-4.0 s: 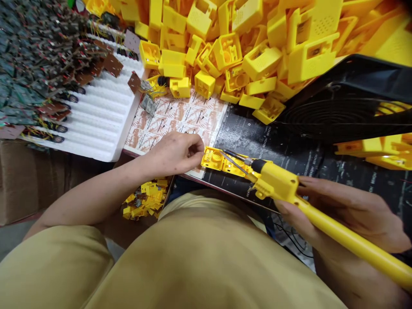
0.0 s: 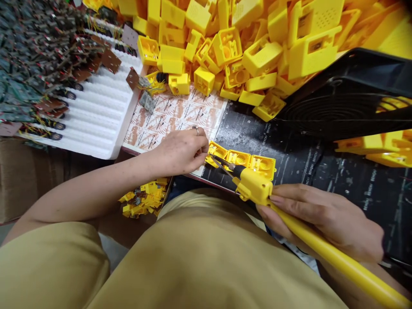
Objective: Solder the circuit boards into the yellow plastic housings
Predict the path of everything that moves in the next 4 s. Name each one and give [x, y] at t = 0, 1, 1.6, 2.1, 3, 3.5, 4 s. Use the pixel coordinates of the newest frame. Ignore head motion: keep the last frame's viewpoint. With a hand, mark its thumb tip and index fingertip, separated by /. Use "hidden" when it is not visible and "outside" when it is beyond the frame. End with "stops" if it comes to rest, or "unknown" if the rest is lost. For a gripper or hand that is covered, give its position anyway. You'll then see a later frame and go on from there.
yellow soldering gun: [256, 187] [315, 169] [270, 141] [250, 137] [252, 115] [251, 103] [251, 103]
yellow plastic housing: [216, 154] [215, 155] [202, 162] [184, 132] [155, 85] stops
yellow plastic housing: [238, 160] [238, 160] [232, 163] [221, 157] [219, 158] [215, 161] [215, 161]
yellow plastic housing: [262, 167] [262, 167] [251, 168] [235, 164] hidden hidden hidden
small green circuit board with wires: hidden hidden hidden hidden hidden [196, 148] [185, 112]
left hand: [202, 152]/[201, 154] [204, 153]/[200, 155] [195, 175]/[211, 156] [161, 96]/[161, 106] [211, 123]/[206, 127] [200, 127]/[203, 127] [165, 99]/[161, 93]
right hand: [262, 202]/[265, 205] [296, 210]/[330, 162] [238, 177]/[243, 163] [223, 170]/[223, 157] [198, 164]/[219, 143] [211, 145]/[227, 131] [215, 140]/[229, 128]

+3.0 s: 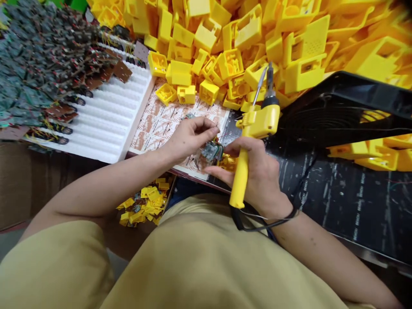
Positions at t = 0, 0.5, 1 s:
yellow soldering gun: [259, 123] [258, 113] [258, 113]
small green circuit board with wires: hidden [201, 153] [191, 119]
left hand: [218, 129]/[213, 133] [207, 133]/[209, 133] [174, 107]/[169, 101]
right hand: [208, 167]/[228, 148] [220, 149]/[236, 137] [223, 145]/[237, 134]

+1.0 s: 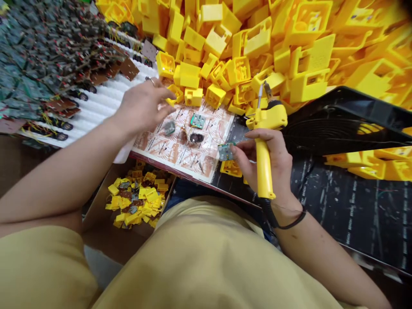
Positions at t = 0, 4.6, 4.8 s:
yellow soldering gun: [268, 119] [296, 198] [299, 194]
left hand: [182, 108]/[176, 102] [223, 163]/[216, 167] [222, 164]/[217, 167]
right hand: [231, 149]/[246, 139] [299, 215]/[306, 198] [304, 211]/[330, 190]

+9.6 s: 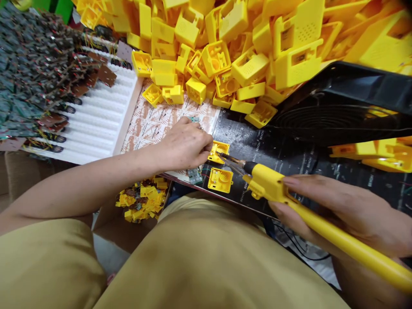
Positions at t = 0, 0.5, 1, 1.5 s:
yellow soldering gun: [268, 184] [253, 183] [266, 185] [267, 184]
right hand: [275, 199]/[280, 184] [264, 203]/[277, 208] [271, 201]/[283, 205] [275, 207]/[289, 211]

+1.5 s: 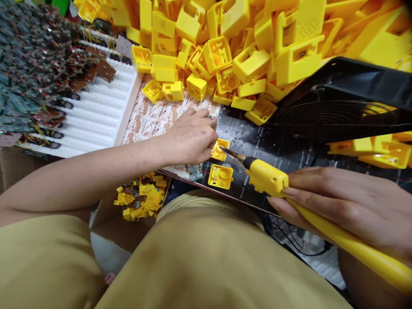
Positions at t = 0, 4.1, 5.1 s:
yellow soldering gun: [268, 179] [343, 145] [277, 131]
yellow plastic housing: hidden [225, 110] [245, 150]
left hand: [207, 147]/[202, 148] [210, 122]/[206, 123] [183, 115]/[193, 113]
right hand: [276, 201]/[290, 205] [286, 163]/[275, 156] [253, 166]/[250, 155]

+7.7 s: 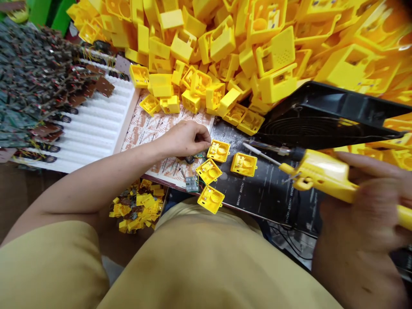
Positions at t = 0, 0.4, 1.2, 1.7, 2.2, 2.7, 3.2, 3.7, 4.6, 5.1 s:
yellow soldering gun: [322, 174] [260, 174] [271, 174] [277, 170] [275, 172] [263, 179] [272, 179] [280, 180] [268, 148] hidden
yellow plastic housing: [209, 171] [209, 171] [209, 171] [209, 171] [209, 171] [209, 171] [209, 171] [209, 171] [209, 171] [215, 158]
yellow plastic housing: [218, 151] [218, 151] [218, 151] [218, 151] [218, 151] [218, 151] [218, 151] [218, 151] [219, 152] [219, 137]
left hand: [205, 145]/[208, 147] [206, 142]/[208, 144] [206, 143]/[208, 144] [206, 142]/[208, 143] [208, 142]/[209, 143] [205, 150]/[205, 152] [206, 150]/[205, 152] [206, 149]/[206, 152] [209, 153]/[215, 143] [209, 164]/[215, 153]
right hand: [368, 180]/[356, 153] [262, 190]/[269, 185] [273, 190]/[276, 191] [256, 210]/[266, 193] [277, 185]/[290, 165] [270, 194]/[278, 185] unknown

